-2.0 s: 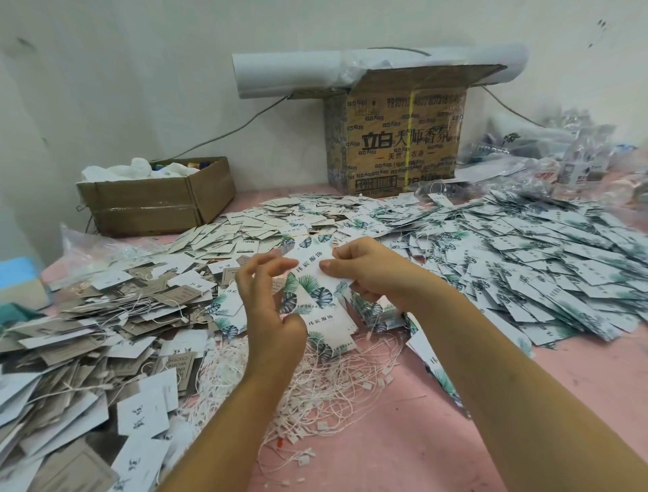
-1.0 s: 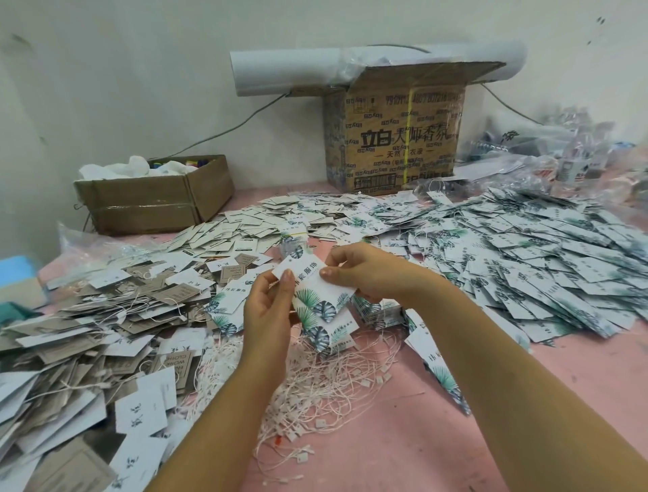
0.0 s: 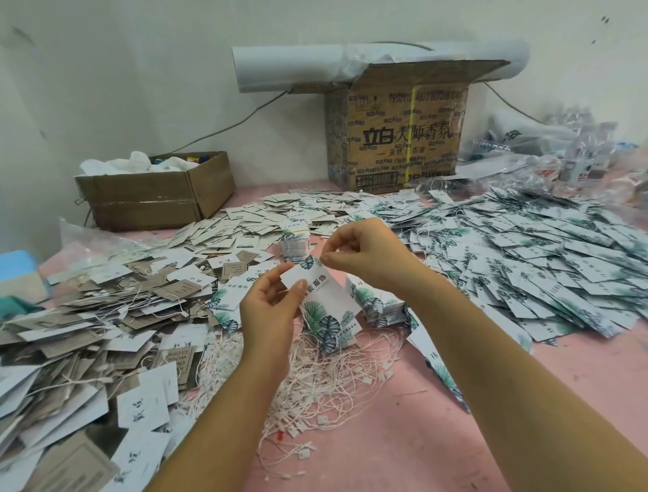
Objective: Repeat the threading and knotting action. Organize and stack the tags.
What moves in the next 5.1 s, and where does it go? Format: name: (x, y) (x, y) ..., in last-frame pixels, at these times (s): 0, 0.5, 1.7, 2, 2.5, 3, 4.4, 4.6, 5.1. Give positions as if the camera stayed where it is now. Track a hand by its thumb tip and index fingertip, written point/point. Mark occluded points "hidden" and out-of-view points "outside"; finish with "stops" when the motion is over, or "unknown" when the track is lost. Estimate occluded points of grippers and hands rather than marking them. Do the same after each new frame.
white leaf-print tag: (322, 301) (320, 301) (334, 288) (332, 293) (293, 291) (297, 299) (321, 308) stops
white tag string: (318, 261) (334, 222) hidden hidden (275, 280) (281, 250) (318, 254) stops
left hand: (305, 282)/(294, 263) (306, 281)/(298, 269) (287, 267)/(309, 258) (307, 278)/(304, 269) (255, 270)/(263, 264) (280, 256)/(271, 244) (318, 255)/(329, 261) (320, 258)/(331, 263) (318, 258)/(313, 257)
right hand: (320, 259)/(323, 263) (331, 217)/(340, 229) (307, 252)/(309, 253) (301, 262)/(302, 259) (324, 251)/(334, 267) (356, 229)/(349, 223) (315, 250)/(318, 253) (315, 254)/(316, 256) (313, 258)/(315, 257)

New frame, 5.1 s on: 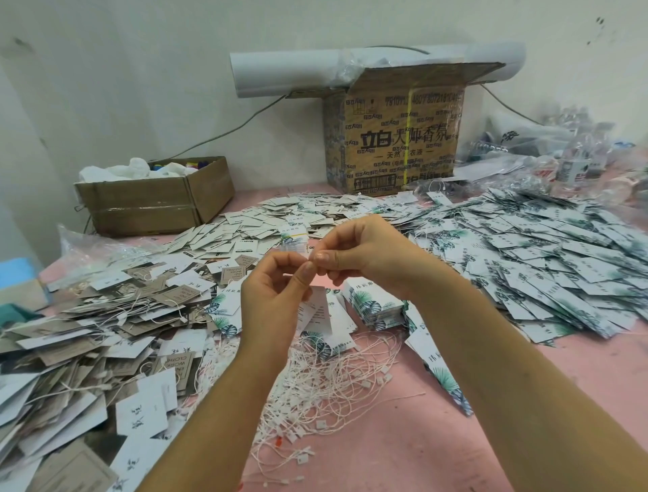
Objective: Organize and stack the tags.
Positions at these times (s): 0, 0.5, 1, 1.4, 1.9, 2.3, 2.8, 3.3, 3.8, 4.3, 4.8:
white leaf-print tag: (316, 312) (311, 299) (321, 292) (312, 279) (363, 250) (402, 267) (422, 283) stops
white leaf-print tag: (338, 325) (338, 325) (338, 325) (338, 325) (338, 325) (338, 325) (338, 325) (338, 325) (338, 325) (338, 325) (325, 320)
white tag string: (310, 260) (304, 254) (326, 248) hidden hidden hidden hidden hidden hidden hidden hidden
white tag string: hidden hidden hidden hidden hidden hidden (319, 329) (317, 289) (347, 265) hidden hidden
left hand: (314, 263)/(310, 262) (345, 285)/(312, 259) (322, 287)/(300, 245) (305, 270)/(272, 246) (329, 304)/(315, 290) (327, 338)/(325, 342) (326, 326)/(327, 330) (316, 293)/(322, 285) (320, 302)/(323, 295) (328, 320)/(325, 342) (321, 335)/(313, 338)
right hand: (310, 263)/(312, 262) (309, 231)/(312, 239) (342, 233)/(337, 230) (316, 245)/(313, 277) (374, 245)/(368, 247) (422, 254)/(414, 255) (430, 261)/(428, 261) (317, 280)/(320, 301) (352, 243)/(334, 245) (357, 261)/(331, 269) (336, 359)/(316, 312)

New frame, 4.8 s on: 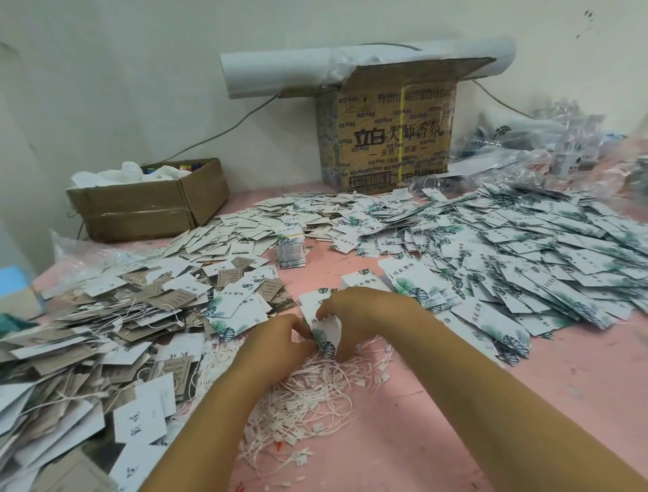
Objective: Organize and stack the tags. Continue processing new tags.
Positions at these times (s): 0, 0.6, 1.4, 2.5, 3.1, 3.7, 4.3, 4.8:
white leaf-print tag: (322, 321) (312, 315) (309, 302) (292, 302) (304, 302) (303, 287) (315, 288) (315, 290)
left hand: (319, 335)/(311, 339) (294, 296)/(309, 324) (291, 303)/(297, 310) (284, 293)/(295, 272) (310, 281)/(323, 287) (298, 281)/(313, 284) (324, 303)/(296, 245) (318, 300)/(294, 248)
right hand: (335, 359)/(314, 312) (305, 311)/(311, 321) (364, 316)/(374, 292) (286, 289)/(271, 283) (304, 269)/(276, 269) (298, 277)/(299, 278) (311, 248)/(308, 249) (310, 246)/(308, 251)

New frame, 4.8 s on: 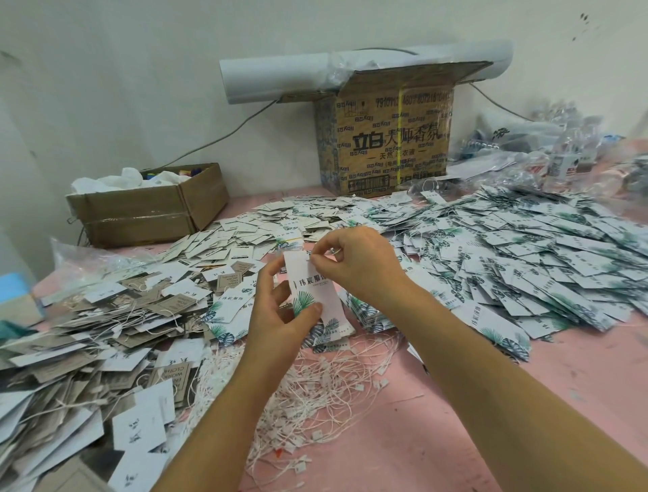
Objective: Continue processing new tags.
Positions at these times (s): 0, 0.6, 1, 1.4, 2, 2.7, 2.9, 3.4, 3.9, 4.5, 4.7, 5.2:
white leaf-print tag: (312, 296) (304, 303) (305, 303) (313, 302) (308, 296) (308, 316) (279, 316) (293, 300) (298, 312) (301, 314) stops
white tag string: (310, 257) (299, 261) (303, 259) (304, 256) (305, 251) (301, 283) (299, 273) (289, 263) (303, 259) (304, 265) stops
left hand: (318, 304)/(292, 253) (306, 293)/(292, 264) (307, 292)/(300, 261) (309, 292)/(307, 269) (287, 271)/(307, 255) (285, 281)/(291, 281) (266, 275)/(271, 279) (233, 262)/(232, 263) (292, 272)/(303, 266) (301, 271)/(303, 261) (297, 274)/(301, 262) (290, 263)/(293, 265)
right hand: (309, 250)/(307, 255) (299, 260)/(298, 263) (303, 255)/(301, 258) (298, 258)/(297, 258) (303, 255)/(306, 262) (302, 277)/(317, 286) (319, 263)/(331, 279) (348, 250)/(335, 256) (307, 259)/(301, 258) (305, 265)/(302, 270) (308, 263)/(303, 269) (300, 270)/(303, 266)

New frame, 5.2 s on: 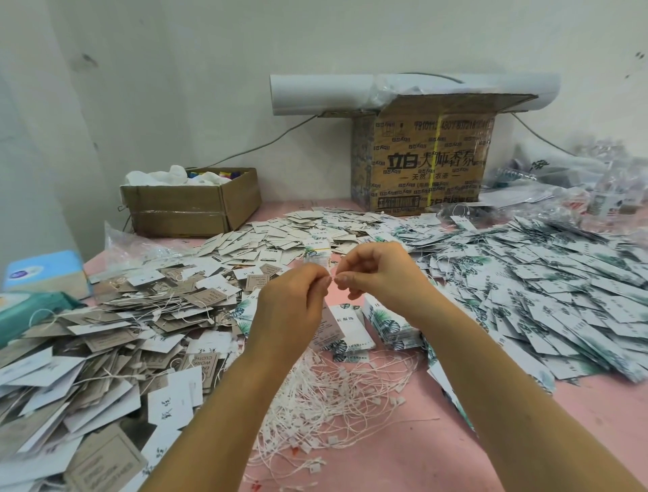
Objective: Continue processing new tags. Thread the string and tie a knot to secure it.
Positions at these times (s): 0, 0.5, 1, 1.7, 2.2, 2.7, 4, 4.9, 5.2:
white leaf-print tag: (329, 326) (329, 328) (323, 329) (322, 342) (326, 338) (348, 318) (340, 276) (442, 312) (442, 312)
white tag string: (333, 277) (330, 274) (332, 282) (336, 290) (339, 289) (331, 280) hidden hidden hidden
left hand: (325, 273)/(327, 275) (325, 275)/(330, 274) (334, 283)/(329, 284) (340, 294)/(332, 289) (341, 289)/(348, 280) (332, 269)/(325, 271) (333, 278)/(338, 279) (343, 355)/(361, 355) (343, 354)/(353, 355)
right hand: (333, 280)/(336, 277) (328, 277)/(327, 272) (329, 283)/(331, 283) (330, 292)/(334, 285) (333, 283)/(336, 282) (336, 307)/(330, 306) (338, 272)/(336, 271) (438, 282)/(440, 269) (358, 300)/(344, 288)

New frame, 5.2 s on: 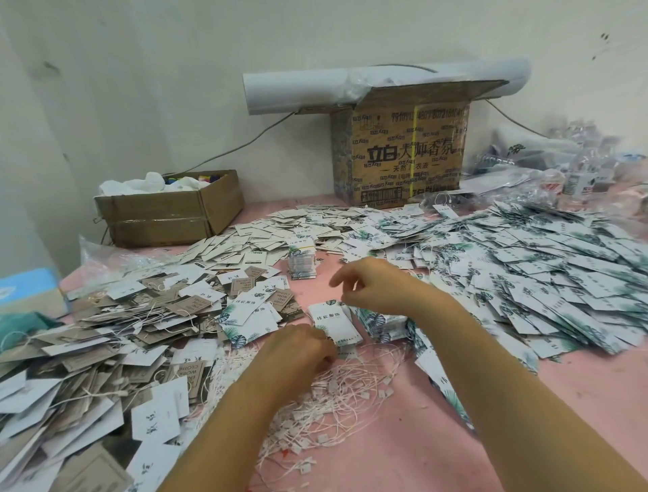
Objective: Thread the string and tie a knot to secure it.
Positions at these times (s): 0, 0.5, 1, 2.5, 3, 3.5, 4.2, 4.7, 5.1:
white leaf-print tag: (335, 323) (335, 323) (335, 323) (335, 323) (335, 323) (305, 331) (313, 338) (294, 352) (299, 330)
white tag string: hidden (328, 345) (316, 303) (311, 324) (314, 313) hidden hidden hidden hidden
left hand: (331, 351)/(341, 351) (321, 344)/(328, 346) (318, 302)/(317, 288) (304, 306)/(313, 323) (312, 305)/(317, 304) (320, 347)/(321, 324) (294, 354)/(317, 364) (283, 303)/(306, 314) (300, 327)/(303, 316)
right hand: (342, 296)/(327, 285) (342, 332)/(320, 335) (316, 311)/(316, 315) (381, 266)/(365, 261) (327, 313)/(317, 303) (334, 350)/(338, 334) (339, 347)/(337, 327) (301, 313)/(304, 314) (305, 329)/(328, 302)

